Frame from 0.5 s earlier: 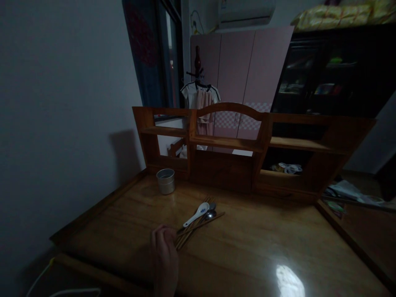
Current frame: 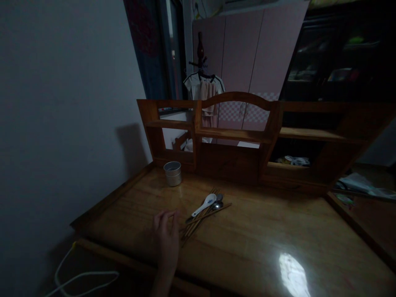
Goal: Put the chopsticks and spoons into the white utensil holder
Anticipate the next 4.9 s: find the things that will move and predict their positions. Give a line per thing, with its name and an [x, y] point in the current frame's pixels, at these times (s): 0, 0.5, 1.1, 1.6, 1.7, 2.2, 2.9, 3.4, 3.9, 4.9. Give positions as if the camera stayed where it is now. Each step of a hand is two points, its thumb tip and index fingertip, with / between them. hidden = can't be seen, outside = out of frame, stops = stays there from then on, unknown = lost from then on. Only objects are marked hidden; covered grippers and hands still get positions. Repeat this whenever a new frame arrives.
white utensil holder: [173, 173] [173, 173] [173, 173] [173, 173] [173, 173] [173, 173] [207, 168] [275, 213] [269, 208] [261, 206]
white ceramic spoon: [205, 204] [205, 204] [205, 201] [201, 196] [200, 199] [200, 199] [200, 199] [200, 199] [202, 198] [205, 194]
metal spoon: [212, 210] [212, 210] [213, 201] [209, 208] [210, 207] [210, 211] stops
bunch of wooden chopsticks: [198, 220] [198, 220] [199, 216] [207, 202] [205, 202] [196, 215] stops
left hand: [176, 215]/[176, 216] [179, 199]/[174, 184] [197, 206]/[203, 195] [202, 217]/[200, 200] [201, 216]/[202, 201] [171, 175]/[156, 169] [212, 176]/[200, 158] [281, 232]/[272, 193] [225, 203]/[223, 194] [215, 198]/[211, 196]

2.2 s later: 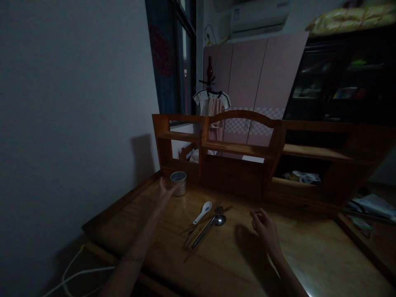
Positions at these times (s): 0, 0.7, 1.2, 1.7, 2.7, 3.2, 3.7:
white utensil holder: [179, 183] [212, 180] [278, 231] [273, 225] [265, 223] stops
white ceramic spoon: [204, 212] [204, 212] [204, 212] [205, 210] [208, 206] [205, 213] [201, 220]
left hand: [177, 184]/[164, 178] [217, 188]/[206, 170] [283, 251]/[273, 209] [228, 217]/[227, 207] [219, 210]/[215, 208] [217, 216]/[212, 214] [215, 214]/[210, 213]
right hand: [252, 211]/[252, 216] [244, 214]/[251, 196] [262, 246]/[268, 230] [268, 238]/[271, 223] [260, 236]/[267, 222] [261, 236]/[271, 222] [262, 236]/[272, 221]

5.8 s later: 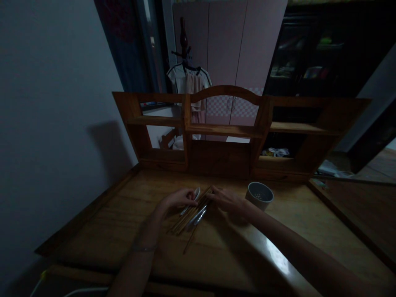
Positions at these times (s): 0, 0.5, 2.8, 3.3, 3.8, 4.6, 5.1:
metal spoon: [200, 214] [210, 220] [216, 219] stops
left hand: [199, 205]/[194, 201] [195, 203]/[187, 206] [180, 256]/[178, 234] [178, 253]/[178, 235] [177, 249]/[178, 233] [179, 257]/[181, 227] [160, 257]/[179, 234]
right hand: [218, 201]/[207, 196] [227, 205]/[214, 198] [208, 179]/[208, 183] [208, 180]/[208, 185] [208, 180]/[207, 183] [213, 180]/[206, 179] [206, 240]/[189, 229]

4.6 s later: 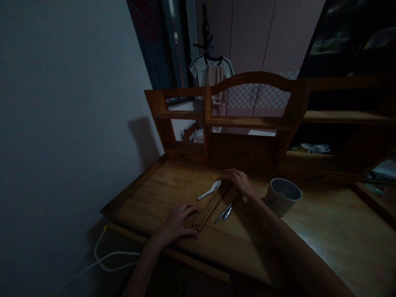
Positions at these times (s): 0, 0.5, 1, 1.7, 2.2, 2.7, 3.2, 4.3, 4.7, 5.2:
pair of wooden chopsticks: [214, 206] [214, 203] [214, 203] [214, 203] [214, 203] [214, 203] [215, 205] [231, 201] [235, 204] [241, 198]
left hand: [198, 236]/[200, 211] [182, 232]/[198, 217] [182, 233]/[198, 215] [179, 233]/[192, 220] [180, 224]/[185, 217] [191, 224]/[191, 222] [190, 223]/[191, 223] [211, 246]/[216, 257] [212, 241]/[229, 254] [228, 241]/[233, 251]
right hand: [232, 172]/[224, 171] [223, 226]/[207, 213] [222, 230]/[207, 215] [223, 231]/[207, 215] [223, 231]/[208, 216] [222, 232]/[208, 215] [223, 233]/[208, 215] [233, 182]/[230, 188] [239, 182]/[236, 187] [243, 187]/[243, 190]

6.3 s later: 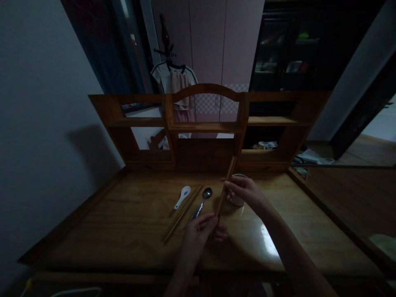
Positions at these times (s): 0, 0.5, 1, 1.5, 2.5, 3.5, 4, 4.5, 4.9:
pair of wooden chopsticks: [225, 189] [269, 161] [251, 169] [246, 168] stops
left hand: [218, 217]/[219, 216] [220, 222]/[216, 224] [216, 226]/[214, 231] [219, 228]/[216, 234] [199, 221]/[197, 224] [164, 242]/[162, 231] [163, 246]/[162, 234] [165, 243]/[161, 240] [163, 239]/[161, 241]
right hand: [225, 184]/[224, 186] [272, 155]/[270, 157] [248, 170]/[248, 172] [243, 171]/[247, 174] [242, 207]/[242, 203] [216, 215]/[219, 225] stops

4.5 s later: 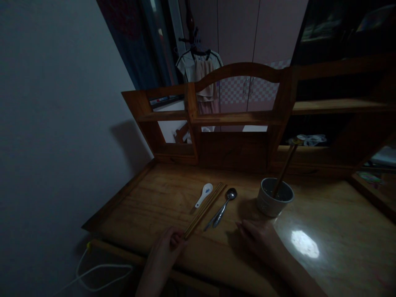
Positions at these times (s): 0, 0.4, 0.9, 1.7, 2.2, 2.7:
left hand: [185, 240]/[182, 236] [183, 236]/[182, 237] [182, 235]/[181, 237] [189, 240]/[188, 245] [199, 256]/[201, 258] [204, 240]/[204, 252]

